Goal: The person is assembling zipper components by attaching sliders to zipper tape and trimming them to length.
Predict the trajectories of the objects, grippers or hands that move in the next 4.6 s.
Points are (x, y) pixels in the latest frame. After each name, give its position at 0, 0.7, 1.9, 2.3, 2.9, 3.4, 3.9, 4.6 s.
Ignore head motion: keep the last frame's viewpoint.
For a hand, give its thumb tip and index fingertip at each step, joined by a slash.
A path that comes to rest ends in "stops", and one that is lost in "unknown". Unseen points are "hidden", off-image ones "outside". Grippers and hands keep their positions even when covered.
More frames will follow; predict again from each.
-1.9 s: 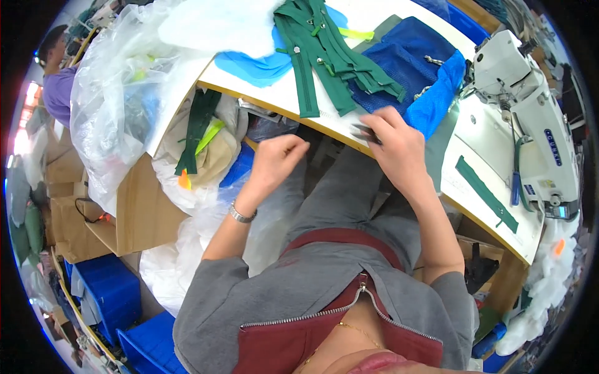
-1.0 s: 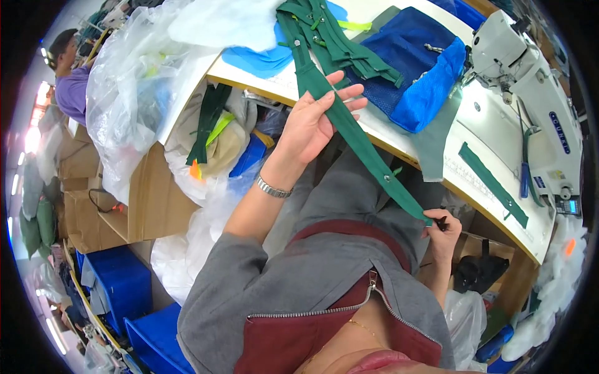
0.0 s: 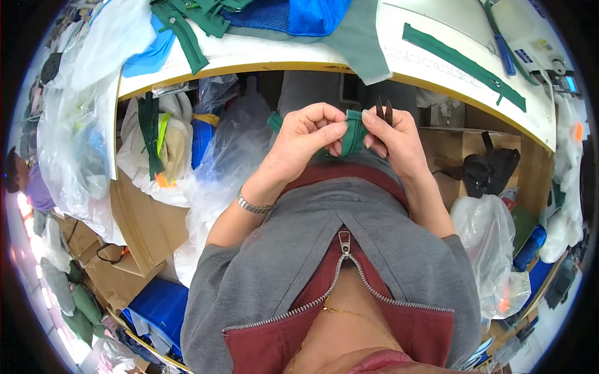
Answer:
black thread snips: (384, 112) (386, 108) (375, 116) (376, 118) (358, 142) (370, 128) (362, 129) (344, 130)
green zipper: (350, 137) (353, 143) (341, 122) (339, 130) (339, 151) (335, 143) (333, 139) (323, 141)
left hand: (343, 126)/(346, 123) (346, 136)/(345, 129) (340, 125)/(345, 114) (333, 117)/(337, 106) (327, 134)/(330, 128) (327, 127)/(328, 128) stops
right hand: (366, 115)/(363, 131) (362, 114)/(359, 116) (349, 121)/(353, 110) (352, 121)/(349, 118) (350, 143)/(347, 131) (346, 136)/(344, 136) (351, 136)/(356, 111) (349, 138)/(352, 126)

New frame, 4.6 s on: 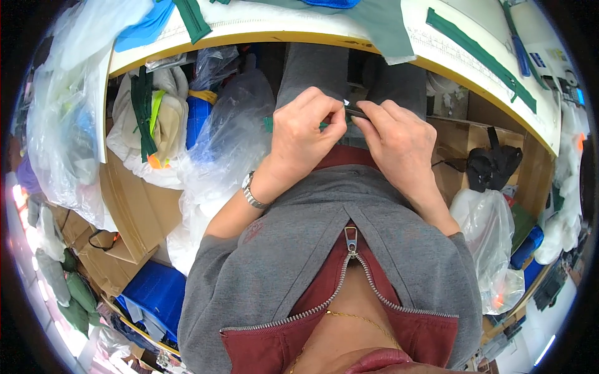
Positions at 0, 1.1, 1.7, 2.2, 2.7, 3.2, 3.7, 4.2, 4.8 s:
black thread snips: (357, 112) (369, 118) (364, 108) (358, 113) (385, 119) (369, 135) (417, 116) (445, 219) (478, 147)
green zipper: (335, 122) (344, 122) (349, 111) (346, 118) (349, 117) (333, 122) (377, 138) (402, 190) (453, 145)
small white label: (345, 103) (341, 99) (340, 94) (341, 101) (340, 101) (305, 82) (358, 100) (436, 165) hidden
left hand: (337, 110)/(337, 109) (334, 103)/(334, 102) (334, 97)/(338, 98) (337, 105)/(338, 107) (336, 103)/(338, 106) (290, 78)/(293, 84) (353, 103)/(352, 104) (434, 161)/(432, 159) (449, 143)/(445, 148)
right hand: (361, 121)/(366, 108) (352, 120)/(357, 113) (364, 122)/(373, 104) (361, 124)/(372, 113) (359, 123)/(363, 117) (348, 147)/(359, 139) (390, 119)/(392, 117) (422, 239)/(424, 228) (468, 136)/(463, 139)

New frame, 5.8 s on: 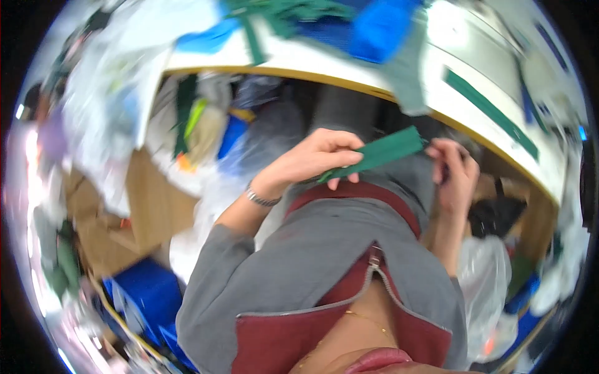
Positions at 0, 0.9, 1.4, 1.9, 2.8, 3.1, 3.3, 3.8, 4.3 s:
black thread snips: (446, 168) (426, 137) (260, 69) (373, 186) (402, 130) (396, 133) (388, 145) (391, 141) (381, 150)
green zipper: (370, 155) (178, 125) stops
green zipper: (249, 30) (249, 30) (238, 22) (294, 115) (374, 144) (368, 145) (362, 155) (362, 151) (360, 157)
left hand: (357, 158)/(359, 163) (207, 96)/(204, 94) (261, 89)/(280, 90) (262, 62)/(273, 46) (368, 137)/(366, 132) (367, 131)/(363, 127) (360, 134)/(358, 134) (352, 132)/(357, 132) (352, 139)/(355, 132)
right hand: (443, 145)/(430, 142) (407, 136)/(402, 137) (273, 68)/(267, 61) (373, 190)/(365, 181) (381, 138)/(379, 141) (373, 141)/(372, 139) (368, 148)/(369, 149) (369, 147)/(366, 149) (369, 152)/(368, 140)

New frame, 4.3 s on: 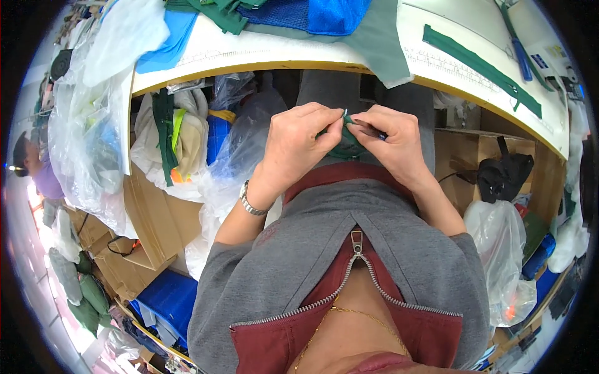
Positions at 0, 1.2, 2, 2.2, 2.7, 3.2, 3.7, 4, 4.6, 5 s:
black thread snips: (370, 129) (350, 121) (362, 121) (360, 126) (359, 142) (362, 121) (354, 127) (352, 124) (372, 133) (374, 132)
green zipper: (347, 141) (344, 139) (337, 136) (344, 138) (345, 128) (362, 130) (359, 124) stops
small white label: (344, 113) (338, 111) (327, 113) (332, 113) (329, 120) (338, 118) (344, 122) (342, 122) (341, 120) (337, 115)
left hand: (336, 121)/(338, 114) (331, 118)/(328, 118) (322, 122)/(319, 122) (323, 122)/(323, 120) (326, 122)/(326, 124) (331, 119)/(335, 121) (334, 127)/(333, 124) (336, 130)/(334, 129) (337, 125)/(334, 126) (332, 116)/(335, 120)
right hand: (358, 132)/(354, 120) (359, 131)/(362, 115) (343, 130)/(343, 119) (342, 131)/(341, 126) (349, 140)/(350, 133) (363, 133)/(369, 97) (364, 137)/(366, 121) (358, 133)/(365, 122) (353, 139)/(361, 133) (355, 137)/(360, 121)

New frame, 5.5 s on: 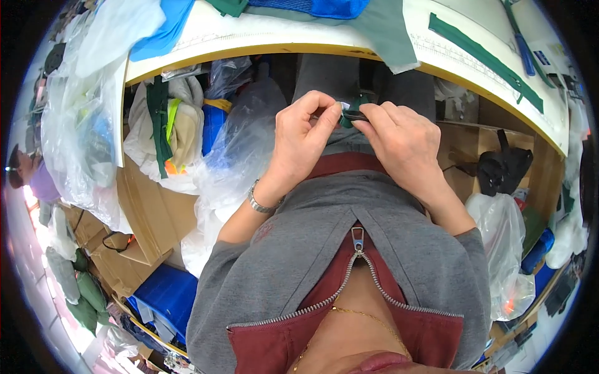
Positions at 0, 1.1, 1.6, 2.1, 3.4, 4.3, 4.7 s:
black thread snips: (355, 115) (367, 123) (400, 125) (462, 234) (416, 123) outside outside
green zipper: (352, 114) (350, 120) (367, 117) (427, 202) (226, 122) (159, 133) (159, 133)
small white label: (343, 106) (328, 104) (346, 117) hidden hidden hidden hidden
left hand: (337, 108)/(336, 112) (309, 91)/(309, 97) (344, 114)/(342, 117) (457, 191)/(454, 184) (220, 135)/(227, 138) (246, 92)/(248, 98) (294, 62)/(307, 59)
right hand: (364, 126)/(371, 114) (351, 140)/(369, 134) (377, 140)/(379, 140) (439, 247)/(439, 239) (396, 124)/(389, 113) outside outside

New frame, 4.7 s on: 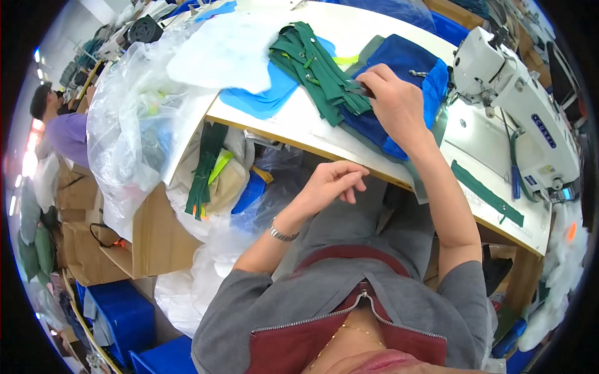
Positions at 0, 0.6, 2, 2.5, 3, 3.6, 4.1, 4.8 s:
black thread snips: (361, 91) (438, 171) (445, 210) (428, 222) (435, 221) (430, 223) (413, 212) (409, 210)
green zipper: (332, 75) (373, 120) (378, 175) (383, 184) (378, 182) (376, 181) (394, 224) (399, 222)
left hand: (359, 177)/(367, 176) (382, 178)/(387, 153) (414, 219)/(424, 209) (408, 208)/(415, 200) (406, 210)/(406, 207) (402, 207)/(402, 207) (400, 208)/(399, 205) (396, 208)/(397, 205)
right hand: (370, 87)/(364, 84) (414, 169)/(414, 157) (430, 202)/(425, 197) (414, 215)/(415, 207) (412, 218)/(408, 215) (413, 217)/(418, 206) (414, 221)/(423, 210) (411, 217)/(416, 209)

